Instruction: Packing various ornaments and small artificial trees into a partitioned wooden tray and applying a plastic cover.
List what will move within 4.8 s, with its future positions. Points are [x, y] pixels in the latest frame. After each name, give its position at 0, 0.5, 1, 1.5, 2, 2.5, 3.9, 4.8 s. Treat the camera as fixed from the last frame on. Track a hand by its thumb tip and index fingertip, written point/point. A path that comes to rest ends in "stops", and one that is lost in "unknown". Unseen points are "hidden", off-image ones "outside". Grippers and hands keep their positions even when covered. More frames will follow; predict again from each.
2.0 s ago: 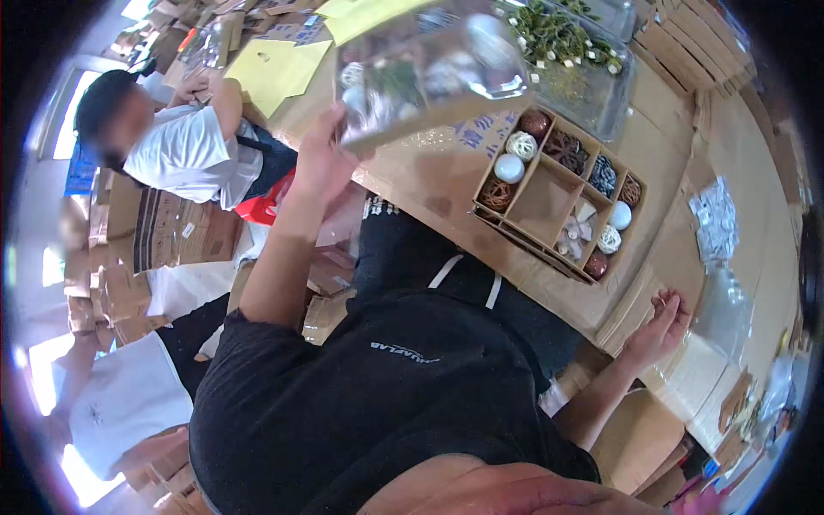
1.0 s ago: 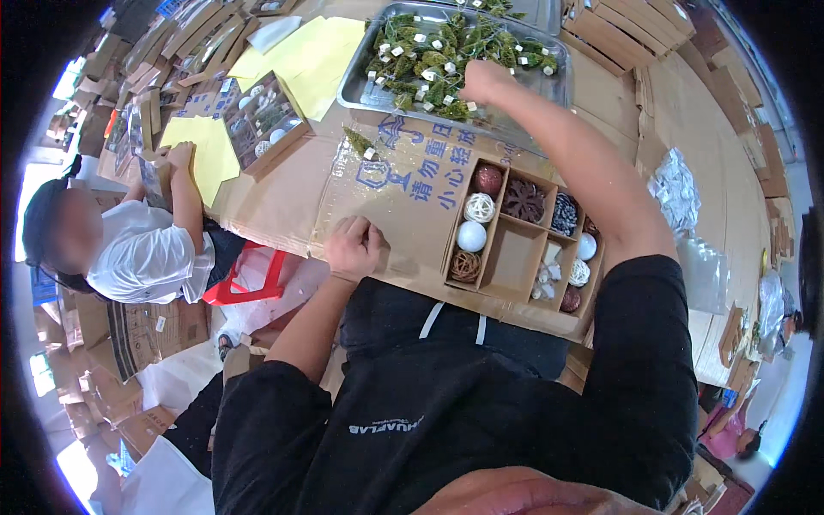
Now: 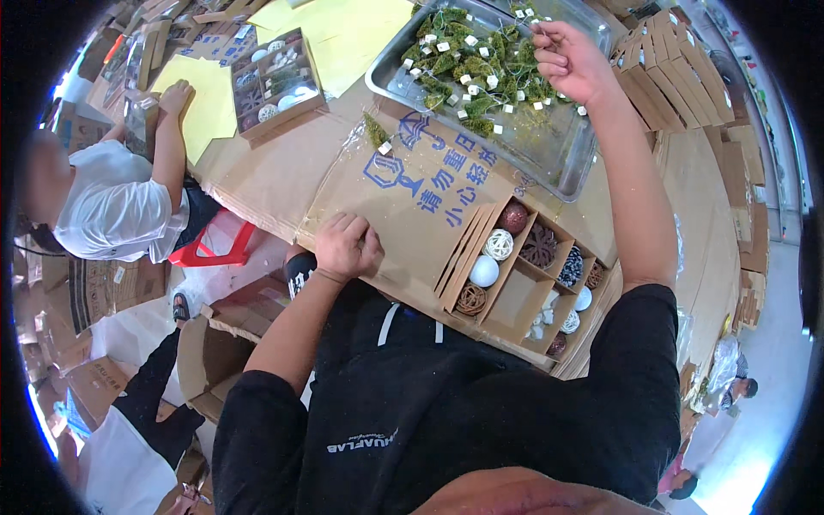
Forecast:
small green artificial tree: hidden hidden [541, 234] [572, 380] [438, 292] [381, 254] [389, 248] [383, 246]
small green artificial tree: hidden hidden hidden hidden hidden hidden [582, 111] [566, 119]
left hand: [371, 231]/[364, 232] [373, 227]/[365, 228] [480, 186]/[438, 114] [549, 311]/[570, 228] [547, 301]/[552, 281] [378, 210]/[380, 212] [384, 211]/[384, 214] [379, 192]/[386, 196]
right hand: [540, 25]/[528, 26] [440, 104]/[446, 91] [490, 118]/[502, 131] [605, 281]/[582, 287] [632, 281]/[616, 267] [543, 126]/[547, 121] [569, 77]/[572, 77] [574, 105]/[573, 100]

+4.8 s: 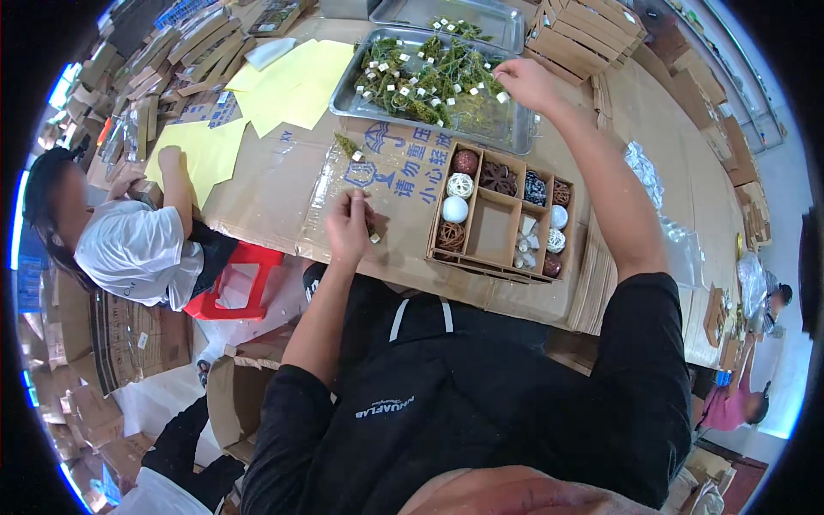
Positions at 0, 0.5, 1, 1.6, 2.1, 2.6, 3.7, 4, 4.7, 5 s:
small green artificial tree: [369, 223] [441, 177] [441, 177] [441, 177] [441, 177] [441, 177] [539, 243] [533, 244] [501, 194] [487, 205]
small green artificial tree: [484, 81] [463, 83] [467, 125] [416, 73] [427, 81] [471, 117] [542, 241] [532, 240] [515, 232] [491, 217]
left hand: [361, 192]/[368, 195] [473, 93]/[452, 104] [448, 125]/[456, 112] [405, 92]/[419, 75] [411, 93]/[418, 81] [418, 116]/[423, 108] [537, 251]/[542, 234] [533, 258]/[547, 221] [521, 188]/[531, 198] [505, 207]/[507, 185]
right hand: [495, 75]/[497, 73] [473, 73]/[476, 76] [483, 103]/[481, 100] [479, 84]/[478, 90] [474, 52]/[465, 58] [550, 69]/[524, 66] [588, 150]/[575, 166] [605, 149]/[592, 165] [539, 241]/[544, 228] [510, 270]/[518, 247]

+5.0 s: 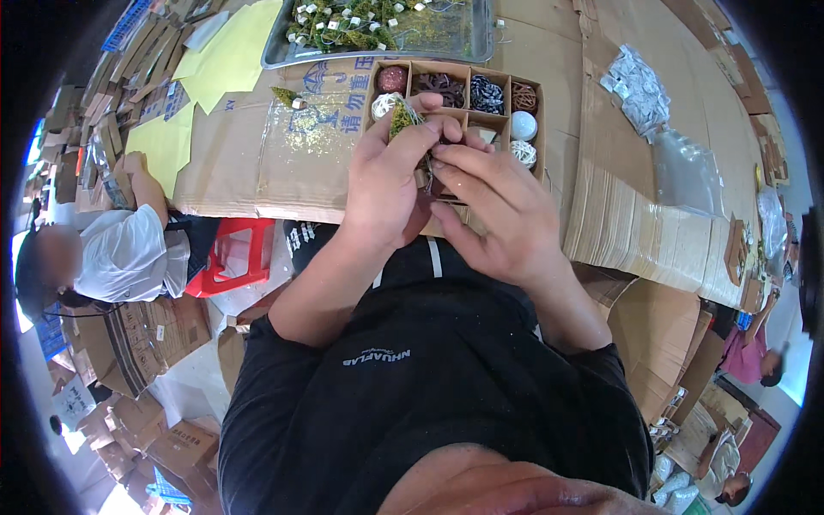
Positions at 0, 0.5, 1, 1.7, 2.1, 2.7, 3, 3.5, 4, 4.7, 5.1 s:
small green artificial tree: [404, 125] hidden hidden [422, 166] stops
small green artificial tree: [415, 139] hidden hidden [439, 166] stops
left hand: [430, 123]/[436, 96] [450, 148]/[432, 76] [452, 214]/[461, 164] [322, 149]/[313, 141] [320, 155]/[315, 146] [321, 155]/[317, 147] [319, 153]/[316, 146] [323, 150]/[318, 143] [327, 150]/[323, 144] [320, 137]/[315, 136] [396, 33]/[378, 19]
right hand: [448, 200]/[447, 171] [456, 124]/[456, 118] [451, 144]/[455, 143] [448, 10]/[455, 8] outside outside outside outside outside outside outside

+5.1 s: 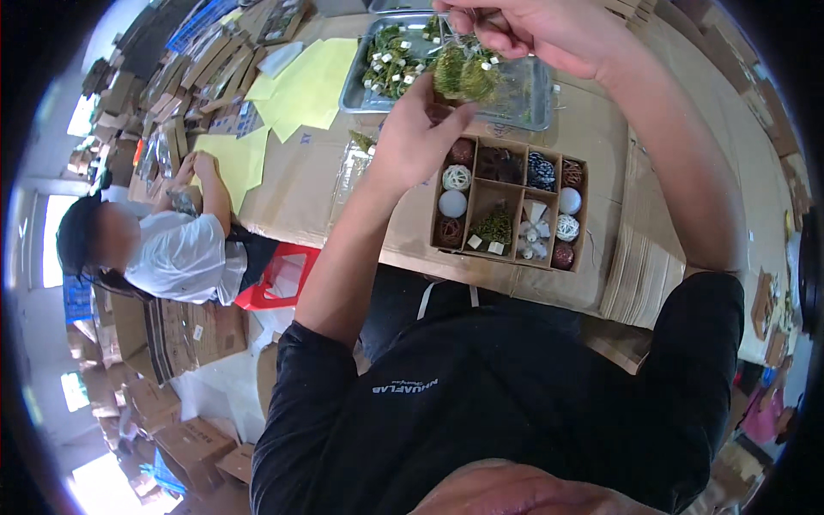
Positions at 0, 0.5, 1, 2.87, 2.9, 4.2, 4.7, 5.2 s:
pair of small green trees with strings: [463, 75] [503, 90] [483, 177] [506, 208] [506, 207] [496, 207] stops
left hand: [472, 109]/[455, 90] [536, 105]/[530, 81] [481, 128]/[504, 139] [484, 273]/[502, 214] [483, 272]/[501, 213] [432, 218]/[423, 161] [408, 194]/[403, 174] [417, 209]/[410, 185]
right hand: outside/[455, 18] [521, 20]/[521, 43] [531, 185]/[515, 169] [498, 251]/[506, 248] [499, 253]/[508, 248] [677, 423]/[655, 413] [709, 364]/[686, 341] [666, 159]/[670, 157]

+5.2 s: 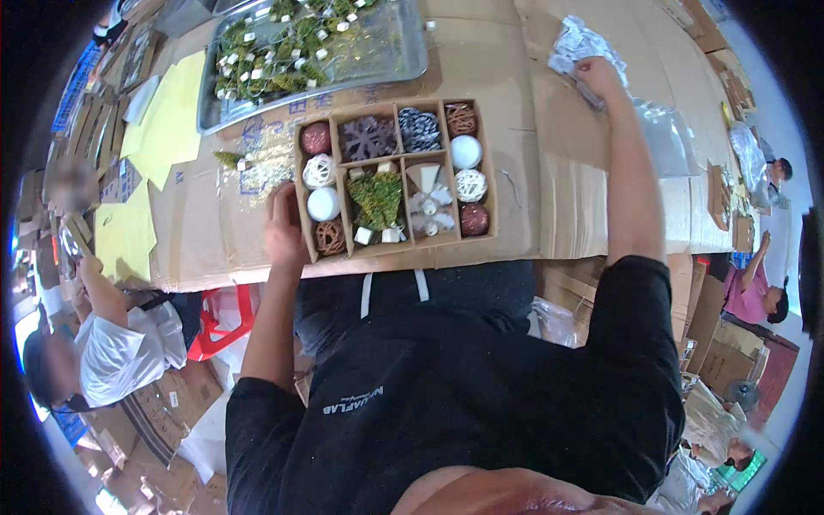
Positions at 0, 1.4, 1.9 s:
left hand: [308, 206]/[292, 184] [386, 245]/[383, 224] [382, 236]/[381, 222]
right hand: [577, 69]/[581, 66] [426, 238]/[412, 219] [408, 240]/[405, 224]

